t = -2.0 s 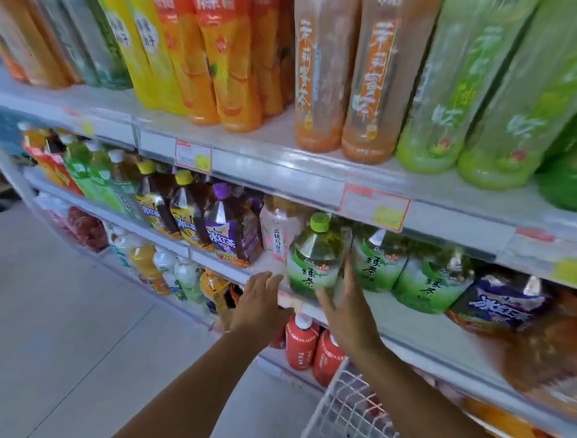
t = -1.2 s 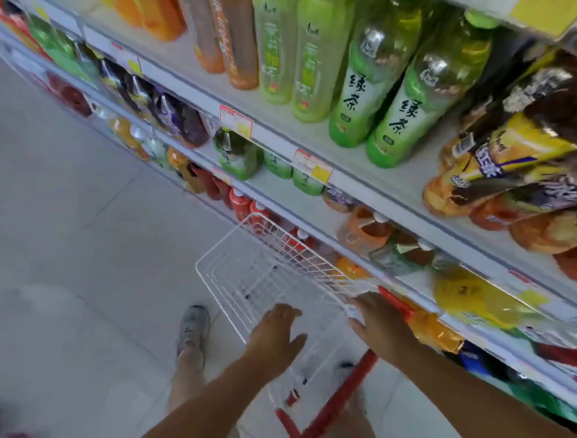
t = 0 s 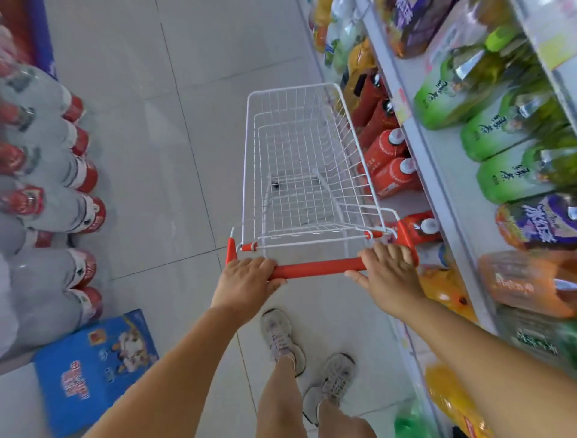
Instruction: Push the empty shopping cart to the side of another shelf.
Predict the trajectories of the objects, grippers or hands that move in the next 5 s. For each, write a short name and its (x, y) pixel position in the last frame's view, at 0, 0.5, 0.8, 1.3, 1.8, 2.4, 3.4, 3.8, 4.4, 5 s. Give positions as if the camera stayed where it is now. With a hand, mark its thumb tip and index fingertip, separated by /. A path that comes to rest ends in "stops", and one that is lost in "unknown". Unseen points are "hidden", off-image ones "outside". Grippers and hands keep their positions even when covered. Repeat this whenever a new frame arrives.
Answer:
empty white shopping cart with red handle: (307, 181) (238, 85) (193, 20) outside outside outside outside outside stops
left hand: (284, 277)/(274, 271) (206, 144)/(201, 149) (163, 60)/(159, 70) outside outside outside outside outside outside outside
right hand: (349, 270)/(371, 269) (264, 137)/(283, 130) (200, 17)/(235, 44) outside outside outside outside outside outside outside

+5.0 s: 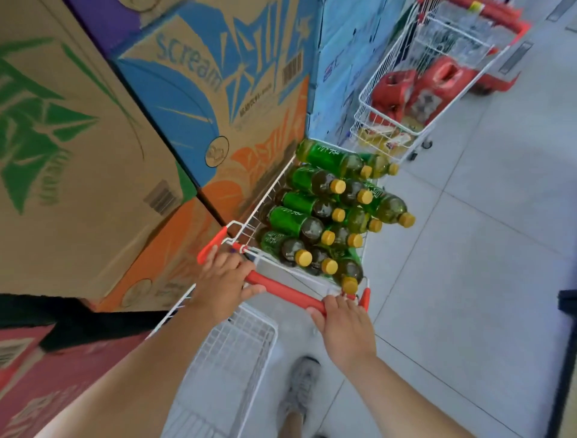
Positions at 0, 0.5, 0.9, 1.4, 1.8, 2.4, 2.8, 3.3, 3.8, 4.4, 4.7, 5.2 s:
white shopping cart with red handle, loaded with green tea: (316, 226) (344, 219) (371, 240) (402, 299) (409, 380) outside outside outside outside outside hidden hidden
left hand: (265, 286)/(252, 277) (342, 305)/(317, 296) (390, 351)/(365, 336) outside outside outside outside unknown
right hand: (313, 305)/(328, 321) (391, 312)/(398, 312) (449, 358)/(440, 341) outside outside outside outside unknown

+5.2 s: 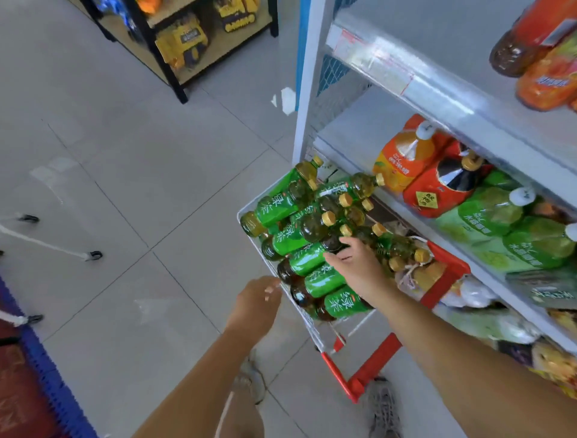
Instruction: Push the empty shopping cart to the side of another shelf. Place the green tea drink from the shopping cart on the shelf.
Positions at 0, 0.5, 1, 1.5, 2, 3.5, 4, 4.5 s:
green tea bottle with yellow cap: (296, 235) (299, 229) (300, 231) (313, 191) outside outside outside outside
green tea bottle with yellow cap: (278, 206) (277, 204) (285, 207) (295, 158) outside outside outside outside
left hand: (278, 285)/(282, 280) (259, 216)/(260, 202) (281, 220)/(276, 198) (284, 173)/(295, 150) (336, 4)/outside outside outside outside
right hand: (322, 254)/(336, 239) (291, 217)/(328, 233) (294, 222)/(331, 234) (310, 188)/(343, 192) outside outside outside outside

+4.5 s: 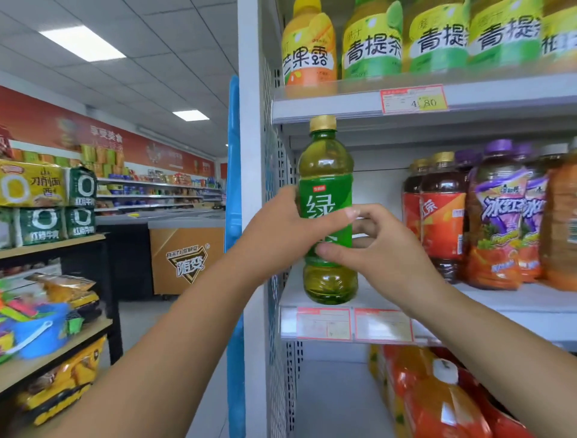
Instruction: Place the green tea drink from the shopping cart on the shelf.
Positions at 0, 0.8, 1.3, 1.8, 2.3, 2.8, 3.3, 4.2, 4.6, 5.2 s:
green tea bottle with yellow cap: (326, 212) (340, 215) stops
green tea bottle with yellow cap: outside outside outside outside outside outside (492, 373) (364, 221) (369, 216) (366, 212)
green tea bottle with yellow cap: outside outside outside outside outside outside (345, 375) (266, 242) (274, 236) (272, 232)
left hand: (359, 211)/(336, 201) (265, 235)/(242, 200) (263, 236)/(241, 204) (324, 314)/(316, 275) outside outside (370, 382)/(354, 330) (283, 239)/(278, 217) (292, 232)/(285, 209) (291, 233)/(285, 210)
right hand: (315, 254)/(335, 215) (332, 234)/(348, 219) (330, 232)/(345, 218) (417, 319)/(404, 294) outside outside (484, 361)/(482, 273) (348, 199)/(370, 173) (356, 227)/(379, 214) (362, 223)/(379, 208)

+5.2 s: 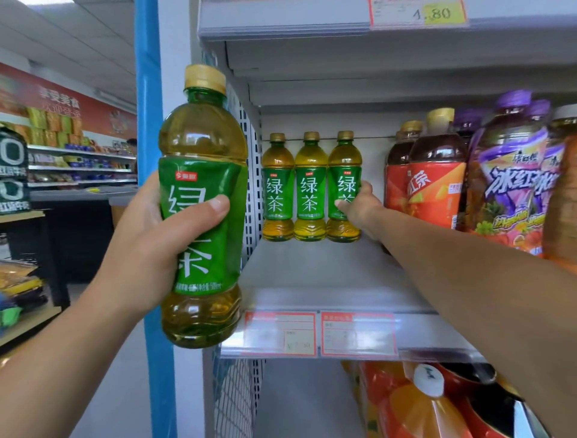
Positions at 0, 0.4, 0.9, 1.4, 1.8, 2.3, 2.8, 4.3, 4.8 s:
green tea bottle with yellow cap: (203, 210) (205, 211) (307, 177) (278, 189) (276, 190) (356, 193) stops
left hand: (225, 210)/(224, 177) (232, 206)/(227, 178) (304, 167)/(305, 181) (200, 227)/(178, 180) (199, 228)/(180, 182) (238, 285)/(236, 240) outside outside outside
right hand: (338, 201)/(359, 184) (319, 192)/(336, 186) (293, 224)/(314, 163) (265, 219)/(293, 188) (265, 214)/(294, 194) (330, 225)/(333, 204) outside outside outside

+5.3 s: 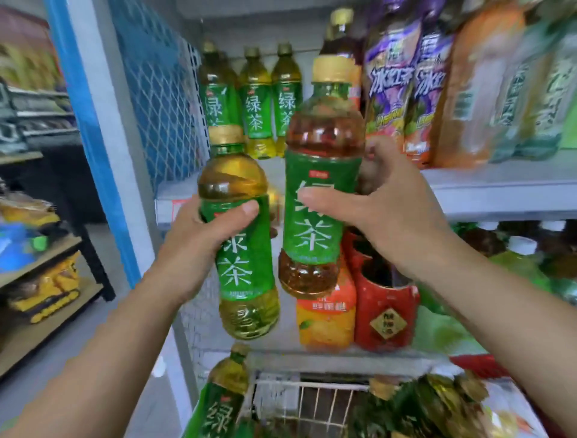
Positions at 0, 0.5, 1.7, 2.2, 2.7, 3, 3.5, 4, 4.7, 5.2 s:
dark green tea bottle with yellow cap: (320, 181) (261, 68) (254, 106) stops
green tea bottle with yellow cap: (238, 235) (196, 179) (197, 179) (212, 125) (223, 82) (261, 101) (274, 103) (287, 103) (283, 103) (264, 143)
left hand: (263, 215)/(264, 195) (208, 145)/(219, 149) (207, 149)/(222, 153) unknown
right hand: (303, 203)/(330, 155) (240, 71)/(269, 36) (243, 124)/(266, 117) (237, 102)/(263, 99) (305, 141)/(308, 151) (297, 143)/(305, 143) (258, 142)/(285, 126) (278, 131)/(311, 114) (276, 132)/(297, 134) (323, 268)/(321, 253)

